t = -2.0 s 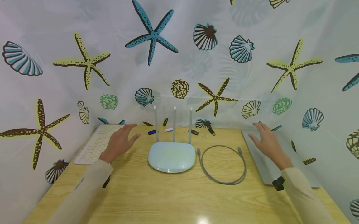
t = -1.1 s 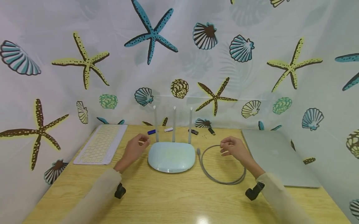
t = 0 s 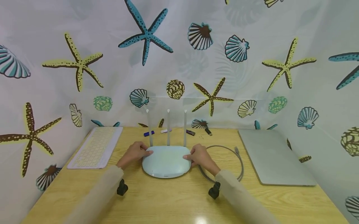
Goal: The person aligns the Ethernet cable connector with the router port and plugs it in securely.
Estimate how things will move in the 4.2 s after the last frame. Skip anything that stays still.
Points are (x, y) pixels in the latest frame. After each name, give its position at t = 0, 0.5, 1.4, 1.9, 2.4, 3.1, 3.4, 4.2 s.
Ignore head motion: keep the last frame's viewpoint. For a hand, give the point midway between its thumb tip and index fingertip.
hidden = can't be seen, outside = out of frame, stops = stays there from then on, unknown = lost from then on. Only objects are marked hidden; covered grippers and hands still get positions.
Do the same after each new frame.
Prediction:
left hand: (147, 149) (147, 162) (153, 172) unknown
right hand: (182, 155) (179, 147) (175, 142) (183, 145) (180, 159) (178, 153) (179, 160) (179, 157)

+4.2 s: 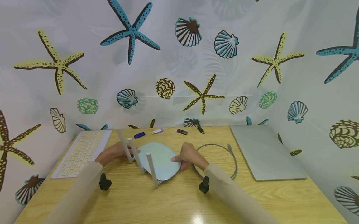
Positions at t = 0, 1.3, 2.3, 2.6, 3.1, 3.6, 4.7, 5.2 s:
left hand: (137, 149) (134, 152) (134, 153) (134, 152) (129, 147) (132, 146) (138, 151) (137, 153)
right hand: (171, 159) (172, 151) (171, 148) (171, 149) (181, 140) (203, 142) (185, 155) (186, 154)

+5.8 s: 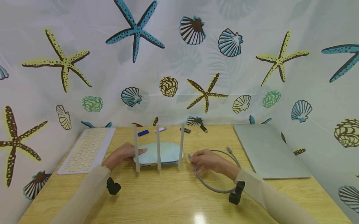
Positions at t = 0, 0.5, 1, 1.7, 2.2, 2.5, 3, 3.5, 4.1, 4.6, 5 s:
coiled gray Ethernet cable: (217, 170) (215, 177) (214, 178) (200, 195) (197, 193) (196, 192) (195, 192) stops
right hand: (186, 158) (181, 170) (177, 170) (165, 176) (163, 170) (162, 166) (162, 164) (162, 164) stops

